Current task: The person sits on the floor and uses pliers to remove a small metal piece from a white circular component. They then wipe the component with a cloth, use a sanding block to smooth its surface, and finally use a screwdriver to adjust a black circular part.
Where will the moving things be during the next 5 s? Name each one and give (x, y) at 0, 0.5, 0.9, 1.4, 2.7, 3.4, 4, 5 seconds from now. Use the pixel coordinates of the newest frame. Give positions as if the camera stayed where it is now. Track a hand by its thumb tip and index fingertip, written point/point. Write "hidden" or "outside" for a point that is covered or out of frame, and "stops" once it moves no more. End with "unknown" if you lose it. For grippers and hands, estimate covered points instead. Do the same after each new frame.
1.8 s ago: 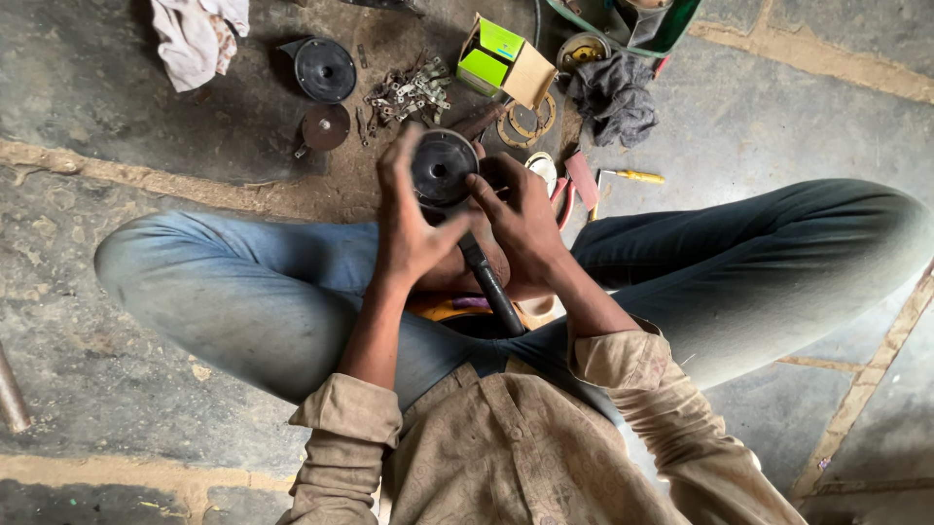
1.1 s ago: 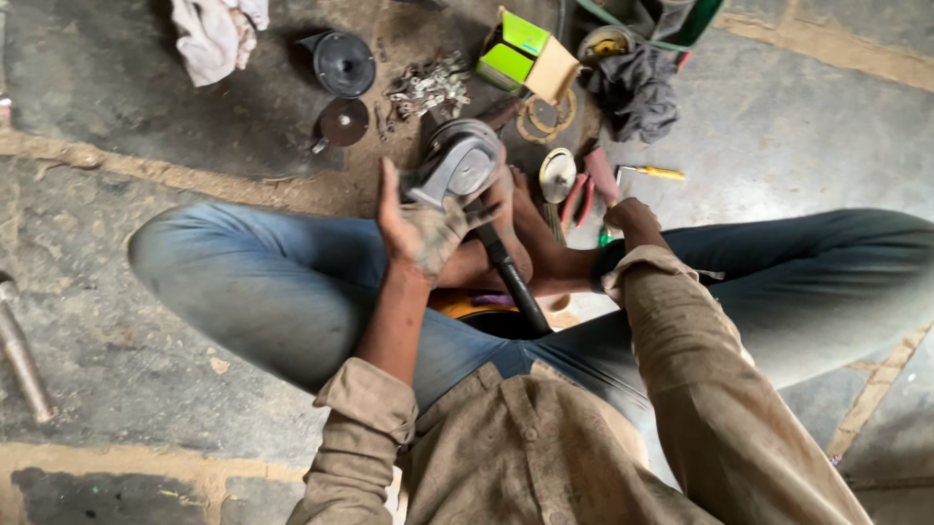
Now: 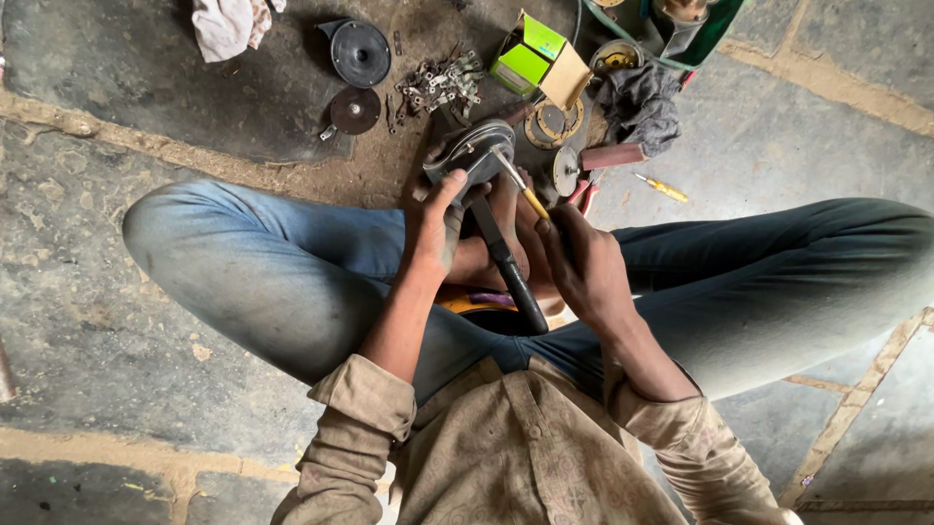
round black horn housing: (471, 156) (471, 157) (464, 157) (456, 154) (453, 144) (451, 145) (466, 148) (464, 145)
paintbrush with yellow and green handle: (536, 204) (528, 207) (528, 204) (522, 193) (513, 185) (513, 184) (526, 186) (527, 186)
left hand: (460, 174)/(454, 147) (475, 177)/(466, 136) (474, 182)/(458, 132) (466, 179)/(448, 131) (463, 169)/(443, 125) (465, 166)/(446, 124) (475, 174)/(462, 125) (475, 172)/(458, 126)
right hand: (543, 225)/(549, 221) (536, 228)/(540, 230) (530, 221)/(550, 220) (519, 208)/(540, 200) (518, 200)/(520, 187) (521, 195)/(521, 183) (521, 188)/(526, 184) (509, 188)/(516, 178)

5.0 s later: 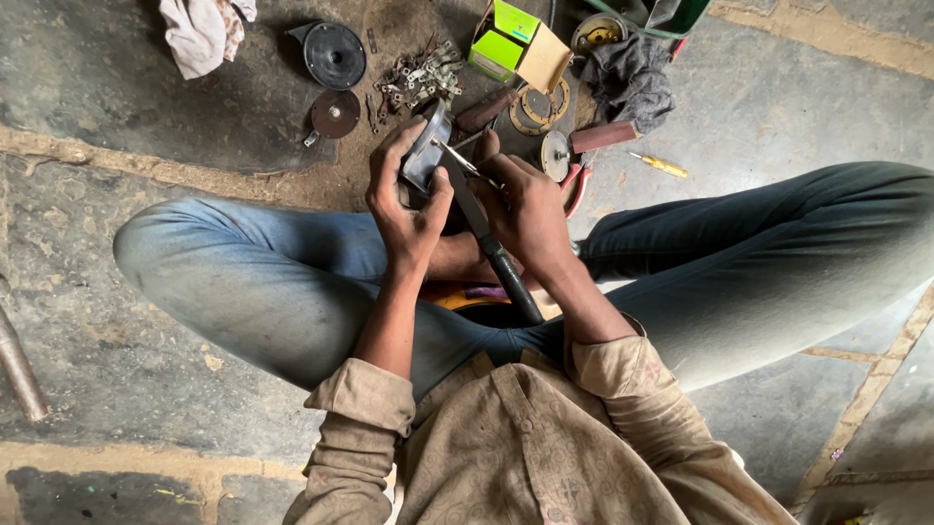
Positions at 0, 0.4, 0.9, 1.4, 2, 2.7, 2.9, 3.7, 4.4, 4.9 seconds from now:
round black horn housing: (426, 147) (432, 149) (434, 151) (448, 150) (461, 154) (449, 143) (453, 144) (454, 145) (459, 137) (464, 154)
paintbrush with yellow and green handle: (495, 184) (497, 186) (499, 186) (513, 178) (518, 187) (523, 178) (521, 181) (518, 183) (525, 179) (519, 191)
left hand: (441, 173)/(418, 128) (445, 176)/(424, 129) (447, 177)/(426, 130) (472, 176)/(440, 130) (491, 183)/(462, 139) (481, 183)/(428, 122) (483, 184)/(431, 123) (484, 182)/(415, 121) (492, 179)/(425, 112) (428, 165)/(405, 126)
right hand: (477, 187)/(483, 176) (482, 182)/(499, 181) (481, 182)/(501, 177) (486, 165)/(495, 147) (492, 169)/(496, 151) (485, 164)/(490, 144) (486, 165)/(491, 153) (485, 165)/(488, 151) (497, 158)/(495, 144) (490, 184)/(496, 157)

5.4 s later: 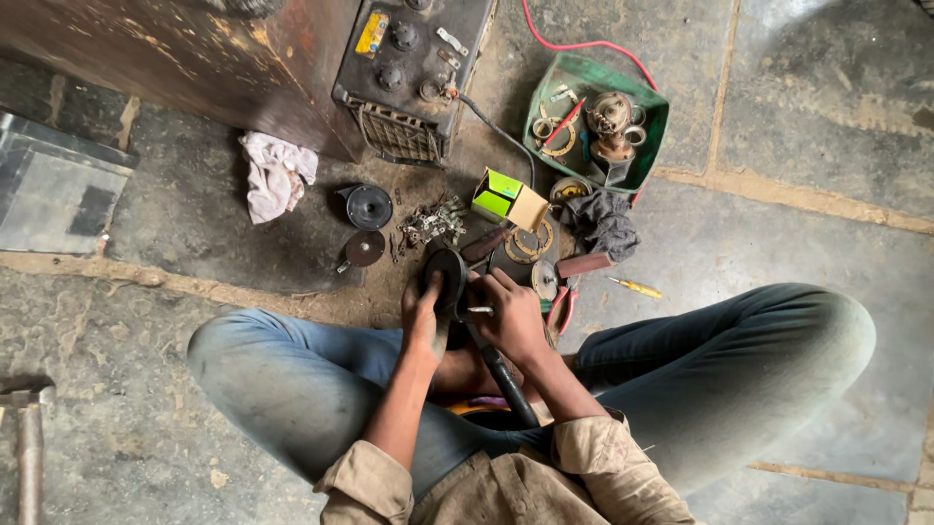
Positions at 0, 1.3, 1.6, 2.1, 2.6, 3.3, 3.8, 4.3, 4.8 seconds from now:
right hand: (477, 309)/(475, 284) (472, 295)/(477, 283) stops

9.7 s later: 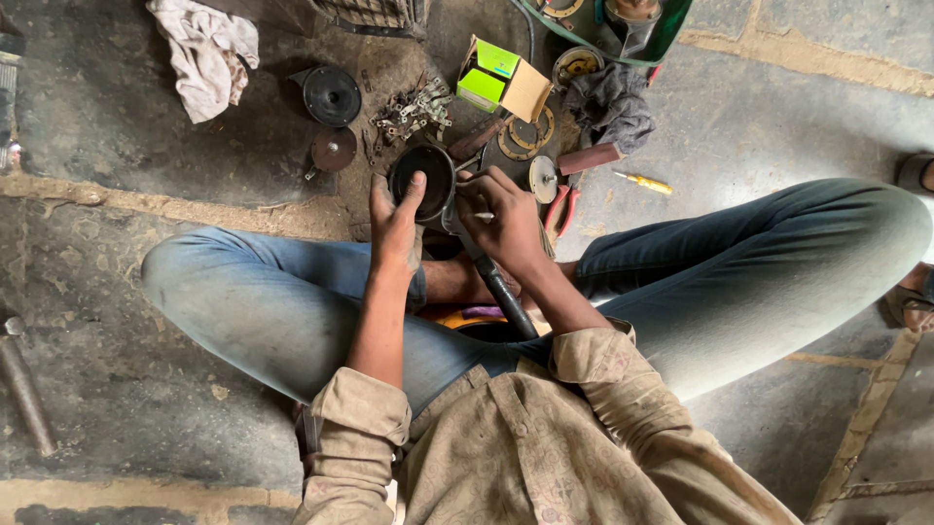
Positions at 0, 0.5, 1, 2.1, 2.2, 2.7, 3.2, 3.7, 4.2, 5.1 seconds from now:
paintbrush with yellow and green handle: (490, 217) (492, 221) (495, 216) (494, 214) (494, 210) (494, 215) (500, 210) (499, 217) (529, 197) (465, 40)
left hand: (421, 174)/(409, 159) (418, 177)/(408, 162) (419, 176)/(414, 165) (419, 177)/(420, 166) (420, 175)/(420, 166) (422, 176)/(421, 167) (416, 175)/(420, 167) (417, 174)/(420, 166) (406, 172)/(406, 158) (399, 171)/(409, 161)
right hand: (461, 204)/(463, 192) (461, 206)/(460, 190) (460, 206)/(468, 183) (458, 200)/(463, 184) (457, 204)/(462, 187) (462, 201)/(467, 186) (460, 202)/(466, 183) (459, 200)/(462, 183) (489, 179)/(500, 163) (478, 67)/(489, 76)

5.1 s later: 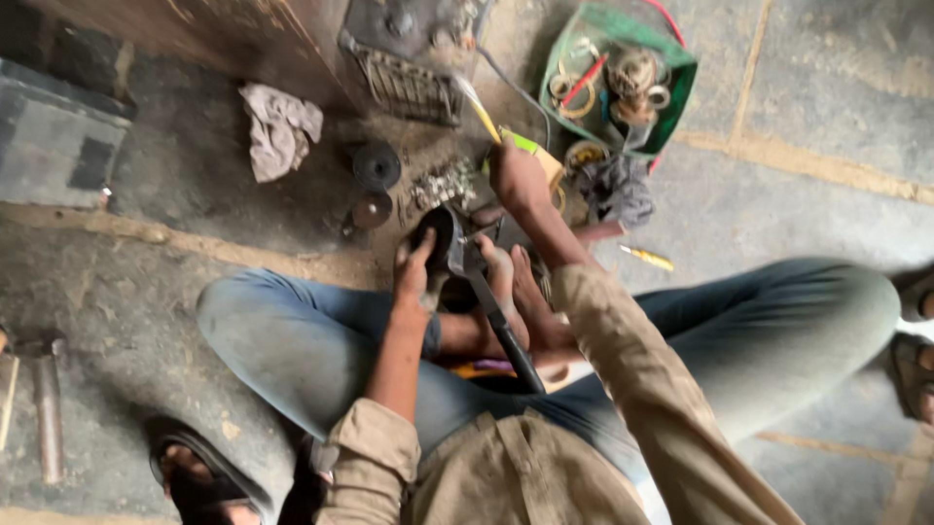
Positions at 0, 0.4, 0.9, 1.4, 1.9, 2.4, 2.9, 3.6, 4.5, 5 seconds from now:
round black horn housing: (441, 242) (442, 250) (440, 251) (439, 248) (435, 246) (431, 245) (429, 246) stops
paintbrush with yellow and green handle: (492, 130) (522, 137) (483, 228) (464, 256) (464, 255) (467, 258) (472, 250) (466, 250) stops
left hand: (430, 227)/(438, 221) (430, 231)/(439, 226) (424, 234)/(436, 224) (431, 236)/(432, 224) (425, 235)/(423, 227) (423, 236)/(418, 228) (421, 231)/(418, 227) (424, 234)/(416, 227) (422, 234)/(413, 230) (419, 235)/(401, 233)
right hand: (501, 150)/(510, 157) (519, 173)/(525, 170) (467, 240)/(471, 232) (460, 266)/(462, 245) (458, 264)/(466, 245) (458, 268)/(465, 257) (457, 263)/(463, 245) (460, 266)/(468, 244) (458, 267)/(471, 247) (455, 267)/(464, 254)

